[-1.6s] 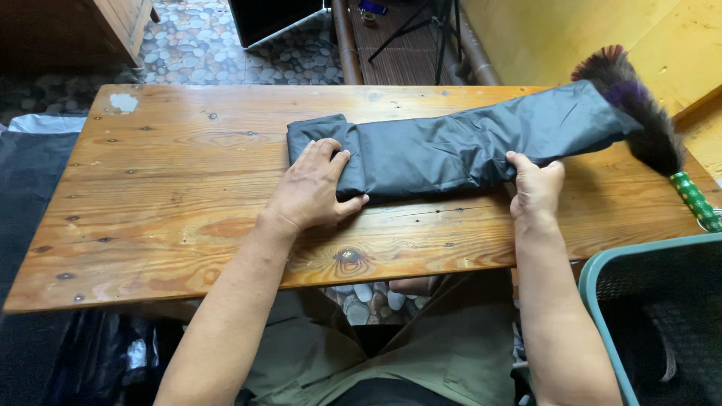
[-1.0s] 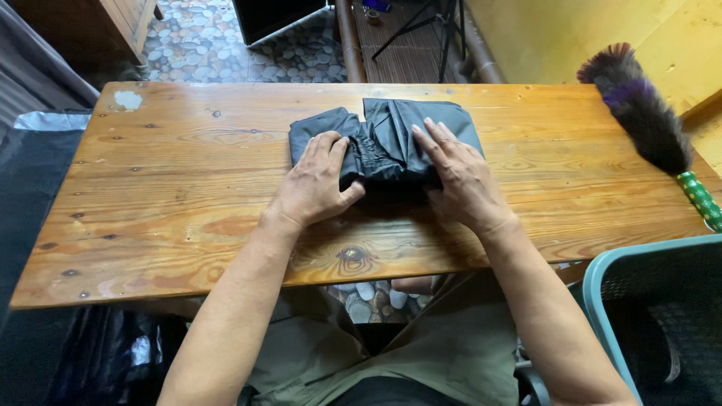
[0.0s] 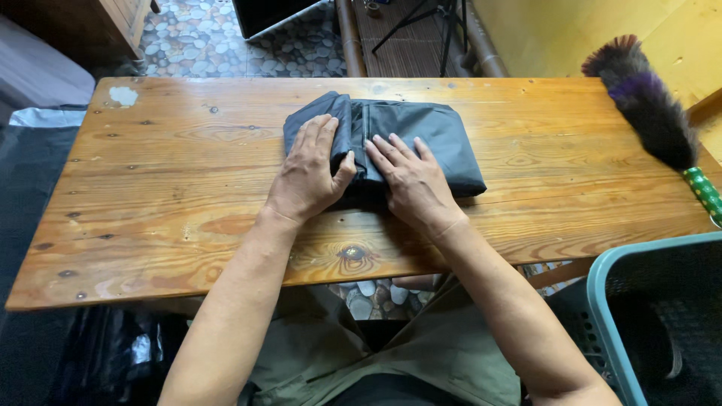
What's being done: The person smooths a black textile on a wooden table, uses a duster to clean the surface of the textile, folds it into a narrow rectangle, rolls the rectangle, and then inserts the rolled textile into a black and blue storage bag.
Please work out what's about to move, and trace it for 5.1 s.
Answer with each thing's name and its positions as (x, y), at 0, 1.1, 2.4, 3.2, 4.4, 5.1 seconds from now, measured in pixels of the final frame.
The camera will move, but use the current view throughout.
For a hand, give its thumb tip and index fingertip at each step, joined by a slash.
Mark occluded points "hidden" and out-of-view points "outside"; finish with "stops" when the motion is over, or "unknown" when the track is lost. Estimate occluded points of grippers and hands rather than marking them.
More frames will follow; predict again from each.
left hand: (353, 161)/(339, 126) (365, 170)/(346, 130) (370, 186)/(352, 155) (351, 162)/(348, 137) (380, 171)/(381, 149) (379, 178)/(381, 150)
right hand: (390, 190)/(367, 151) (361, 198)/(356, 169) (371, 161)/(362, 134) (368, 149)/(380, 124) (386, 152)/(407, 128) (450, 168)/(475, 170)

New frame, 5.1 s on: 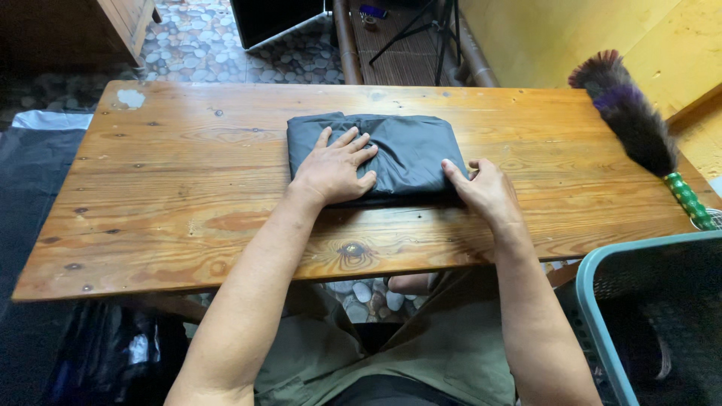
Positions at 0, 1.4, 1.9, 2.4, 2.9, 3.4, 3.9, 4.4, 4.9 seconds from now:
left hand: (376, 180)/(378, 153) (365, 196)/(341, 137) (325, 184)/(308, 133) (327, 185)/(307, 132) (329, 184)/(310, 134) (332, 190)/(318, 138) (342, 195)/(325, 144) (349, 205)/(334, 155) (341, 170)/(335, 155)
right hand: (444, 170)/(468, 173) (385, 205)/(379, 167) (375, 194)/(358, 157) (374, 196)/(351, 167) (366, 188)/(338, 170) (351, 189)/(348, 191) (348, 193)/(357, 179) (371, 188)/(364, 151) (358, 188)/(348, 165)

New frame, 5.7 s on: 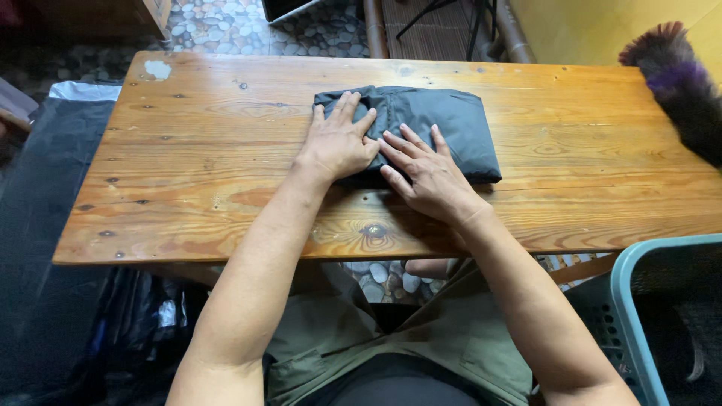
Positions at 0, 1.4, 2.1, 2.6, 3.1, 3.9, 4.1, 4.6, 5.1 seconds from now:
black folded textile: (406, 133) (405, 135) (400, 100) (357, 109) (351, 120) (362, 127) (362, 126) (376, 112) (386, 121)
left hand: (370, 147)/(376, 120) (375, 151)/(379, 113) (375, 148)/(378, 129) (368, 137)/(377, 127) (354, 73)/(353, 88) (347, 106)/(322, 97) (348, 97)/(314, 112) (368, 90)/(328, 96) (374, 107)/(354, 115)
right hand: (388, 174)/(379, 144) (468, 151)/(498, 149) (404, 136)/(432, 111) (374, 148)/(374, 98) (372, 167)/(357, 111) (339, 196)/(347, 139) (342, 196)/(347, 139) (381, 130)/(405, 117) (393, 113)/(449, 45)

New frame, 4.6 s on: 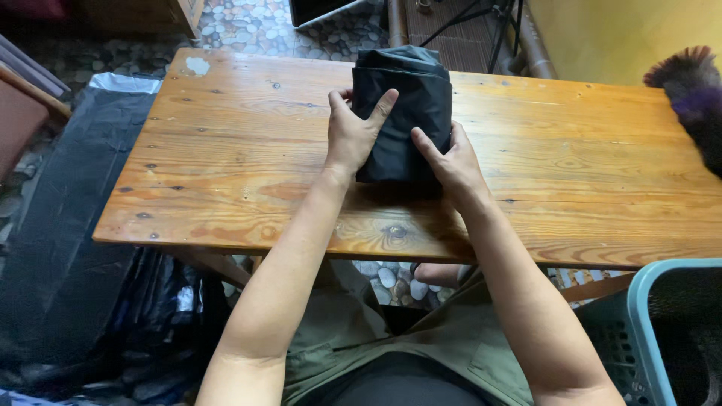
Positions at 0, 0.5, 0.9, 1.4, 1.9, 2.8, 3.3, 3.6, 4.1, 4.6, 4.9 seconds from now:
black folded textile: (403, 117) (415, 125) (413, 130) (414, 133) (416, 135) (447, 127) (446, 126) (447, 134) (430, 148) (441, 158) (458, 136)
left hand: (398, 95)/(357, 100) (405, 111)/(382, 118) (408, 113)/(390, 116) (411, 119)/(394, 109) (413, 120)/(396, 109) (425, 143)/(401, 141) (401, 115)/(384, 120) (406, 111)/(373, 116) (418, 122)/(389, 119) (438, 136)/(402, 115) (423, 161)/(393, 129)
right hand: (406, 134)/(429, 123) (423, 118)/(482, 56) (416, 113)/(446, 83) (422, 117)/(456, 104) (423, 111)/(462, 112) (476, 66)/(509, 104) (502, 64)/(516, 114) (526, 85)/(523, 132) (440, 149)/(474, 109) (434, 158)/(460, 111) (465, 138)/(493, 105)

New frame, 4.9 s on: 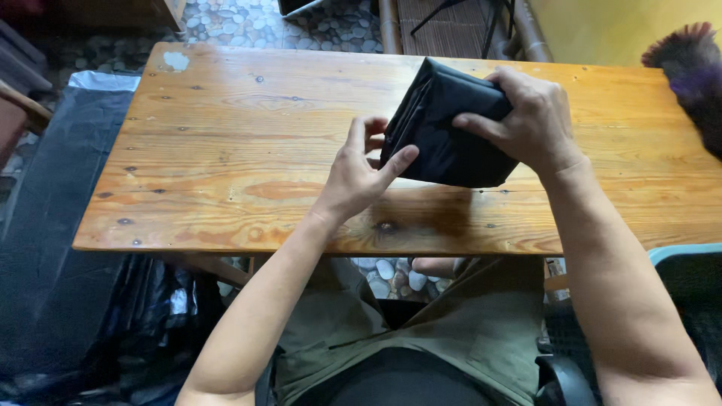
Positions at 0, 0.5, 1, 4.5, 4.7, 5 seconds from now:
black folded textile: (449, 126) (447, 140) (423, 159) hidden (413, 141) (445, 153)
black and blue storage bag: hidden hidden hidden outside outside (98, 152)
left hand: (412, 155)/(381, 121) (412, 168)/(378, 137) (389, 98)/(379, 124) outside outside (154, 170)/(137, 166)
right hand: (456, 128)/(485, 93) (448, 122)/(465, 113) (409, 128)/(421, 112) unknown

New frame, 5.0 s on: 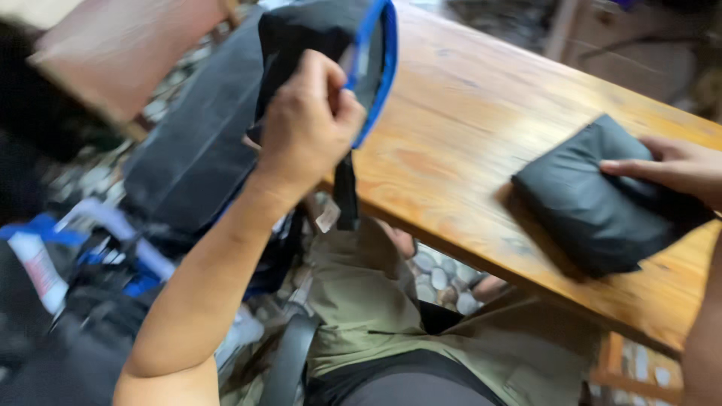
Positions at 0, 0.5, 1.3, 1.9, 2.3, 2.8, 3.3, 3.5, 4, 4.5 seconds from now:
black folded textile: (604, 197) (660, 228) (666, 221) (711, 182) outside (689, 174) (650, 182) (637, 183) (630, 205) (632, 176)
black and blue storage bag: (316, 70) (480, 135) (482, 121) (529, 105) (552, 88) (600, 57) (602, 47) (602, 63) (617, 53) (674, 64)
left hand: (347, 103)/(338, 94) (552, 181)/(532, 148) (555, 106)/(565, 105) (651, 91)/(634, 75) (663, 65)/(652, 48) (709, 82)/(669, 77) (689, 83)/(663, 91) (679, 90)/(656, 94) (661, 125)/(678, 125) (622, 138)/(599, 101)
right hand: (605, 168)/(610, 171) (671, 202)/(655, 198) (685, 196)/(680, 183) outside outside (679, 168)/outside (660, 156)/(681, 121) (642, 153)/(665, 118) (645, 157)/(692, 94) (698, 149)/outside

